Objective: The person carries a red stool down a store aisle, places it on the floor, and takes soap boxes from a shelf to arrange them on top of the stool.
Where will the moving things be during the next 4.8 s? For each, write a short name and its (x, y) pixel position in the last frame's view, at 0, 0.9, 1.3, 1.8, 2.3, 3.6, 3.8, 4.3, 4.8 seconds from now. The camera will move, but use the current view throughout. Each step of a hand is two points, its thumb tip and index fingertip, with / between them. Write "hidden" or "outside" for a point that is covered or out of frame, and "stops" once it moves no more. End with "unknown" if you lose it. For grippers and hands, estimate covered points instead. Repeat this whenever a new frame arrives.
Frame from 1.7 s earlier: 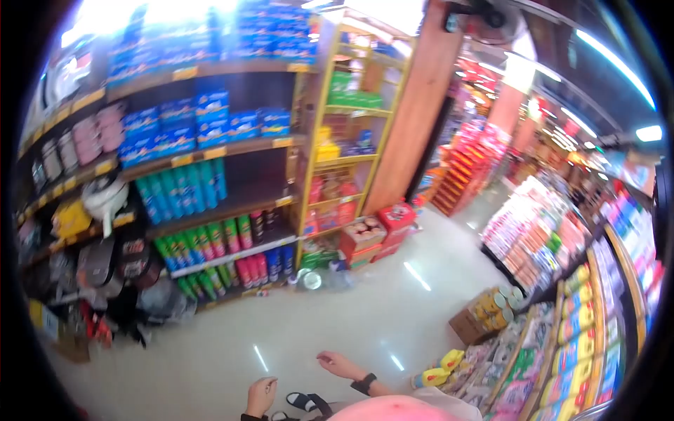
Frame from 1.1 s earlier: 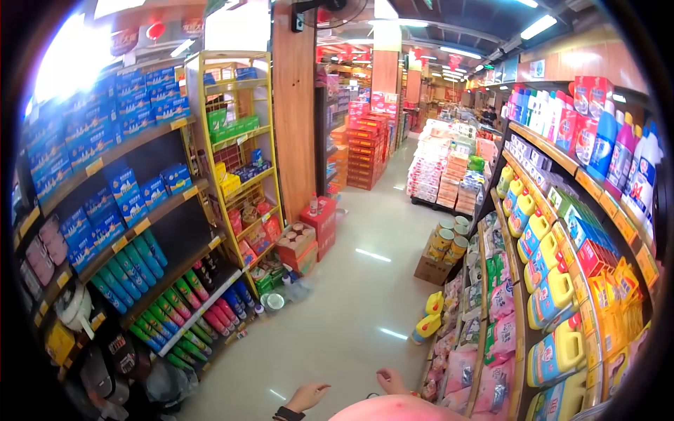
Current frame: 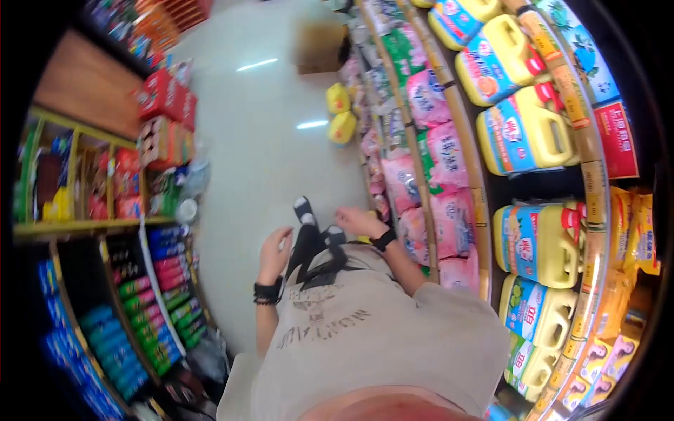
left hand: (289, 236)/(290, 230) (325, 121)/(331, 118) (375, 119)/(381, 118) (383, 117)/(388, 119) (373, 113)/(380, 116) (288, 70)/(293, 70) (291, 71)/(295, 70) (317, 118)/(323, 120) (334, 160)/(335, 157)
right hand: (337, 220)/(337, 217) (355, 152)/(356, 155) (372, 135)/(369, 134) (376, 179)/(375, 181) (347, 214)/(342, 217) (322, 138)/(325, 141) (324, 134)/(325, 138) (344, 178)/(345, 181) (292, 262)/(288, 261)

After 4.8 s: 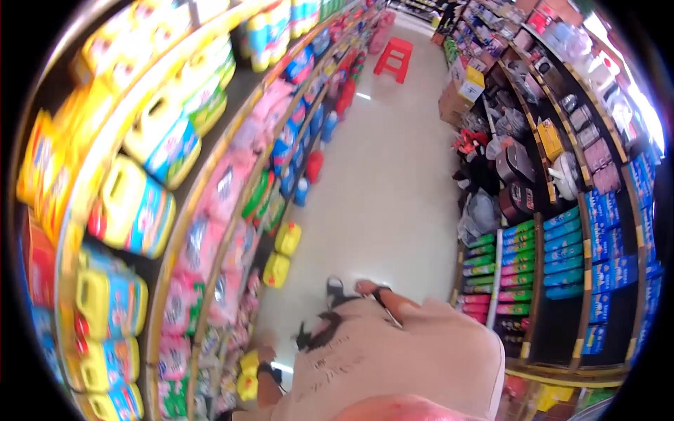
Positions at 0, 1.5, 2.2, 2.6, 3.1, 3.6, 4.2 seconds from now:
left hand: (275, 351)/(272, 352) (350, 133)/(348, 135) (369, 86)/(365, 87) (377, 59)/(377, 61) (386, 48)/(386, 50) (401, 40)/(400, 41) (401, 47)/(399, 48)
right hand: (353, 291)/(357, 292) (404, 155)/(404, 160) (418, 93)/(417, 97) (416, 79)/(416, 83) (420, 65)/(419, 68) (423, 57)/(422, 60) (418, 44)/(416, 45)

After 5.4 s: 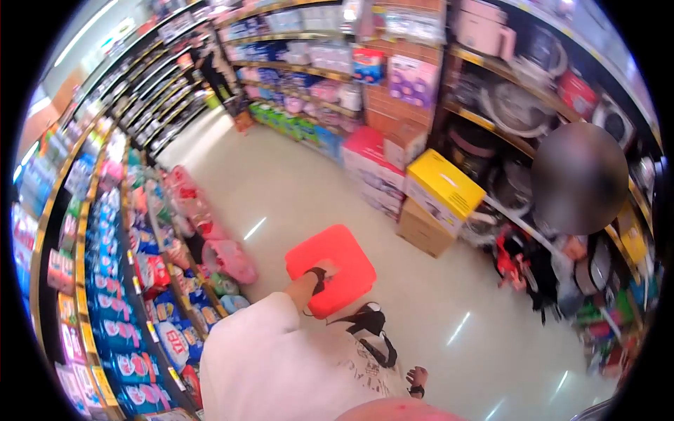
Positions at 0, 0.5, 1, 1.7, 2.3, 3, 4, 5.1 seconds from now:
red plastic stool: (331, 269) (409, 290) (477, 311) (555, 356) (559, 381) (572, 396) hidden hidden
left hand: (338, 269)/(331, 278) (428, 293)/(418, 295) (508, 325)/(498, 326) (574, 371)/(571, 365) (578, 393)/(574, 390) (587, 408)/(588, 403) unknown
right hand: (416, 366)/(415, 366) (430, 404)/(428, 403) (477, 417)/(472, 416) outside outside outside unknown

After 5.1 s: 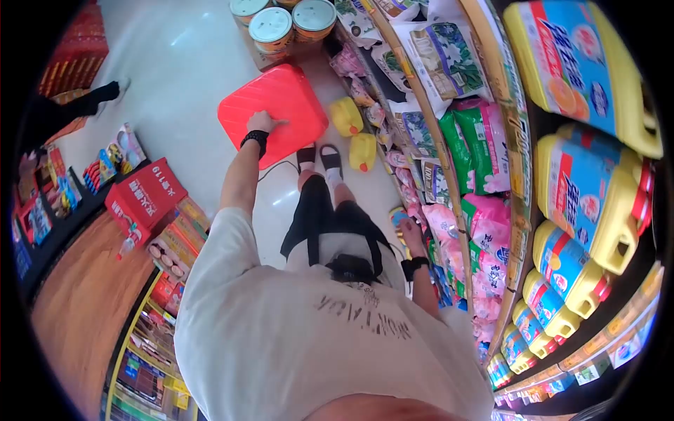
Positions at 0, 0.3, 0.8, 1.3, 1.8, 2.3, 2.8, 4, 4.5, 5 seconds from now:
red plastic stool: (273, 114) (276, 107) (275, 101) (280, 102) (295, 130) (355, 229) stops
left hand: (288, 123)/(267, 122) (289, 115)/(271, 114) (288, 109)/(274, 108) (288, 123)/(287, 120) (324, 160)/(329, 151) (457, 264)/(468, 260) (520, 353)/(532, 354) (534, 392)/(546, 396) (534, 395)/(546, 402) (529, 396)/(541, 405)
right hand: (400, 221)/(398, 221) (386, 236)/(384, 235) (372, 220)/(370, 219) (372, 197)/(373, 196) (424, 188)/(427, 175) (512, 301)/(517, 295) (532, 372)/(536, 371) (541, 395)/(544, 396) (538, 397)/(540, 399) (535, 398)/(537, 400)

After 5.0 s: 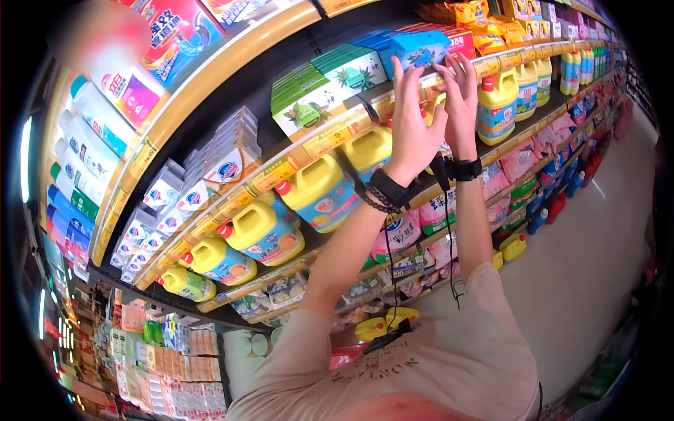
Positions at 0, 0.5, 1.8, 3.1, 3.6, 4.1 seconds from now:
blue soap box: (420, 51) (429, 61) (307, 376) (317, 398) (328, 392) (327, 392)
left hand: (440, 105)/(422, 69) (445, 123)/(425, 78) (320, 385)/(286, 383) (321, 406)/(295, 403) (330, 397)/(313, 394) (328, 399)/(314, 394)
right hand: (449, 75)/(459, 54) (458, 84)/(466, 62) (314, 370)/(316, 370) (323, 393)/(316, 389) (332, 392)/(328, 390) (334, 391)/(327, 387)

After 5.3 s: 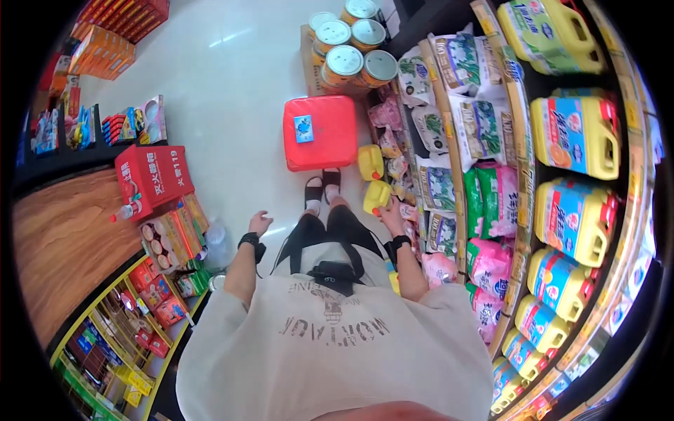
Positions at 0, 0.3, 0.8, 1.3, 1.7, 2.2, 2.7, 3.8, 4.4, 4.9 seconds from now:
red plastic stool: (320, 133) (320, 133) (320, 133) (320, 133) (320, 133) (320, 133) (320, 133) (320, 133) (320, 133) (307, 139)
blue soap box: hidden hidden (559, 386) (559, 386) (560, 384) (558, 390) hidden (464, 330) (431, 288) (421, 269)
left hand: (272, 219)/(267, 212) (273, 202)/(271, 194) (379, 206)/(390, 199) (504, 339)/(513, 342) (543, 397)/(551, 403) (553, 394)/(559, 400) (529, 395)/(530, 395) (412, 282)/(416, 277) (340, 184)/(335, 185) (320, 160)/(321, 163)
right hand: (380, 205)/(391, 195) (389, 244)/(399, 237) (484, 302)/(488, 298) (529, 397)/(534, 393) (552, 397)/(558, 400) (548, 398)/(556, 404) (517, 401)/(523, 403) (464, 342)/(472, 338) (436, 296)/(444, 288) (427, 275)/(431, 264)

